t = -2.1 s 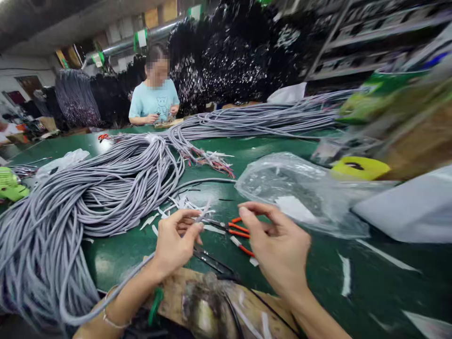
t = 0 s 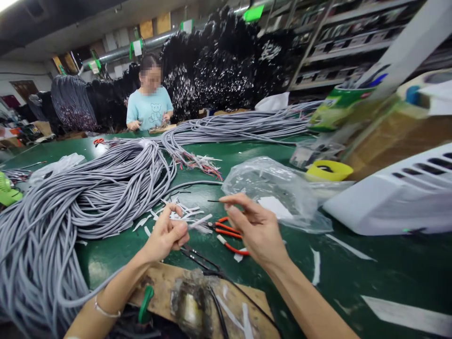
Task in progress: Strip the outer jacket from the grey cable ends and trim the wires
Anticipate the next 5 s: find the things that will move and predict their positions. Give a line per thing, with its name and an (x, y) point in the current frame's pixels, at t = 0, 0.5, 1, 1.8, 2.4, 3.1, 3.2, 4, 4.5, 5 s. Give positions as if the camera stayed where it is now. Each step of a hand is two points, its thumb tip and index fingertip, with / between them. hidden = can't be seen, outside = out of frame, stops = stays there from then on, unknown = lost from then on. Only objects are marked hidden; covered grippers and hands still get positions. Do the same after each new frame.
grey cable: (192, 226) (189, 221) (195, 226) (196, 231) (197, 241) (198, 230) (184, 220) (176, 226) (188, 229) (197, 230)
thin black stick: (215, 201) (215, 246) hidden hidden hidden (230, 237) hidden hidden hidden hidden
left hand: (189, 224)/(179, 220) (192, 221)/(195, 220) (194, 223)/(192, 239) (193, 237)/(205, 239) (198, 242)/(204, 244) (191, 231)/(200, 228) (182, 219)/(189, 218) (181, 222)/(177, 231) (186, 230)/(196, 252) (201, 238)/(204, 218)
right hand: (224, 207)/(217, 206) (192, 226)/(186, 233) (207, 219)/(198, 224) (197, 220)/(218, 240) (199, 231)/(213, 249) (209, 221)/(213, 238) (202, 227)/(209, 246) (192, 232)/(189, 243) (195, 230)/(187, 238) (203, 228)/(200, 230)

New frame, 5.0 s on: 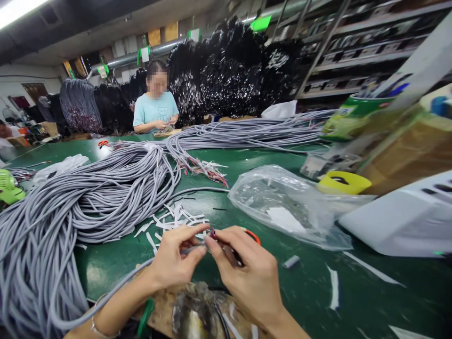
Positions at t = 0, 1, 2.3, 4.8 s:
grey cable: (203, 239) (181, 225) (186, 234) hidden
orange-handled scissors: (248, 238) (248, 238) (219, 246) (231, 253)
left hand: (208, 248)/(211, 227) (192, 224)/(189, 226) (188, 230)/(197, 239) outside
right hand: (210, 238)/(207, 240) (211, 257)/(206, 244) (207, 240)/(206, 241) (227, 240)/(226, 246)

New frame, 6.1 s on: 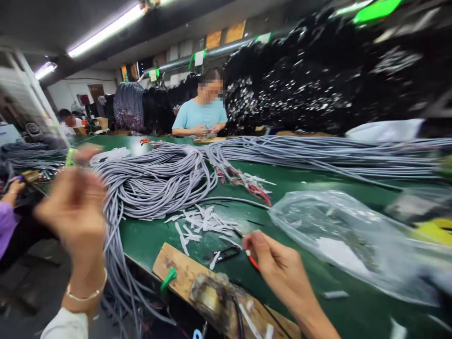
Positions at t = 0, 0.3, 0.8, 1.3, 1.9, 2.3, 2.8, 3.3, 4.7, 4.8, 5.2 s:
grey cable: (88, 174) (250, 230) (246, 232) (229, 218) (234, 222) (241, 228) (241, 232) (239, 228) (230, 226) (233, 224) (240, 229)
orange-handled scissors: (251, 254) (266, 236) stops
thin black stick: hidden (325, 269) (308, 254) (289, 253) (271, 253) (272, 254) (269, 256) (272, 255) (266, 264) (276, 255) (273, 254)
left hand: (148, 188)/(154, 177) (248, 234)/(266, 227) (241, 234)/(249, 238) (230, 220)/(239, 218) (235, 225)/(243, 223) (239, 229)/(248, 230) (236, 229)/(239, 232) (235, 228)/(238, 228) (231, 226)/(235, 230) (232, 224)/(236, 230) (235, 230)/(240, 233)
right hand: (248, 233)/(242, 249) (264, 229)/(256, 226) (261, 224)/(257, 233) (257, 224)/(249, 219) (249, 231)/(243, 248) (248, 232)/(248, 254) (250, 235)/(249, 253) (252, 233)/(251, 251) (242, 240)/(243, 260) (252, 234)/(252, 254) (252, 232)/(250, 251)

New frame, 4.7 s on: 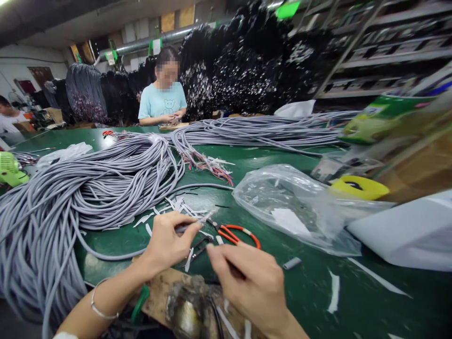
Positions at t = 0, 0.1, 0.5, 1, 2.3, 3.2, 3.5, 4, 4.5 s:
grey cable: (196, 225) (199, 223) (205, 229) (192, 224) (198, 224) (202, 224) (200, 222) (208, 231) (201, 224)
thin black stick: (236, 270) (243, 254) (240, 254) (238, 263) (236, 265) (237, 260) (247, 255) (242, 254) (236, 253)
left hand: (197, 225)/(201, 228) (198, 224)/(202, 228) (202, 232)/(206, 232) (193, 220)/(200, 227) (196, 224)/(204, 227) (202, 226)/(206, 221) (201, 225)/(205, 220) (203, 231)/(212, 229) (197, 225)/(204, 232)
right hand: (210, 246)/(212, 268) (218, 235)/(221, 256) (218, 233)/(218, 252) (207, 242)/(209, 265) (211, 244)/(218, 272) (214, 240)/(217, 266) (223, 232)/(221, 255) (204, 248)/(207, 271) (214, 233)/(218, 257)

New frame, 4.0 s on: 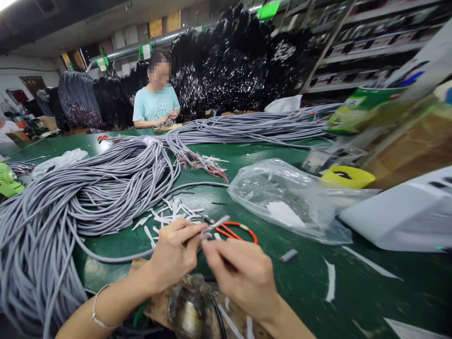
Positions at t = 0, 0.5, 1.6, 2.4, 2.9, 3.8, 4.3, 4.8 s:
grey cable: (206, 230) (199, 223) (195, 223) (202, 224) (202, 226) (196, 224) (201, 234) hidden
thin black stick: (240, 251) (235, 250) (225, 247) (229, 239) (227, 235) (228, 244) (232, 262) (230, 262)
left hand: (202, 230)/(211, 227) (195, 224)/(203, 231) (197, 219)/(187, 241) (196, 226)/(204, 226) (199, 221)/(201, 237) (198, 217)/(192, 240) (201, 225)/(200, 242) unknown
right hand: (203, 247)/(207, 270) (212, 231)/(217, 255) (204, 229)/(211, 254) (207, 226)/(205, 227) (209, 230)/(203, 234) (207, 227)/(205, 245) (209, 240)/(203, 245) (196, 249)/(195, 259)

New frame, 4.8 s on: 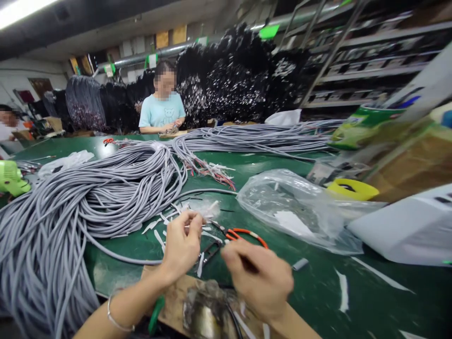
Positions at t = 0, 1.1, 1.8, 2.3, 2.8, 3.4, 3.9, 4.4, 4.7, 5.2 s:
grey cable: hidden (217, 227) (223, 237) (219, 231) (215, 240) (222, 241) (212, 235) (217, 232) (216, 228) (222, 231)
thin black stick: (248, 264) hidden (274, 225) (259, 246) (248, 269) (259, 237) (266, 232) (273, 242) hidden hidden
right hand: (213, 251)/(212, 260) (225, 230)/(234, 220) (238, 222)/(239, 215) (225, 230)/(235, 218) (227, 237)/(225, 230) (228, 230)/(226, 236) (240, 222)/(236, 231) (248, 225)/(247, 220) (239, 227)/(237, 233) (233, 231)/(233, 241)

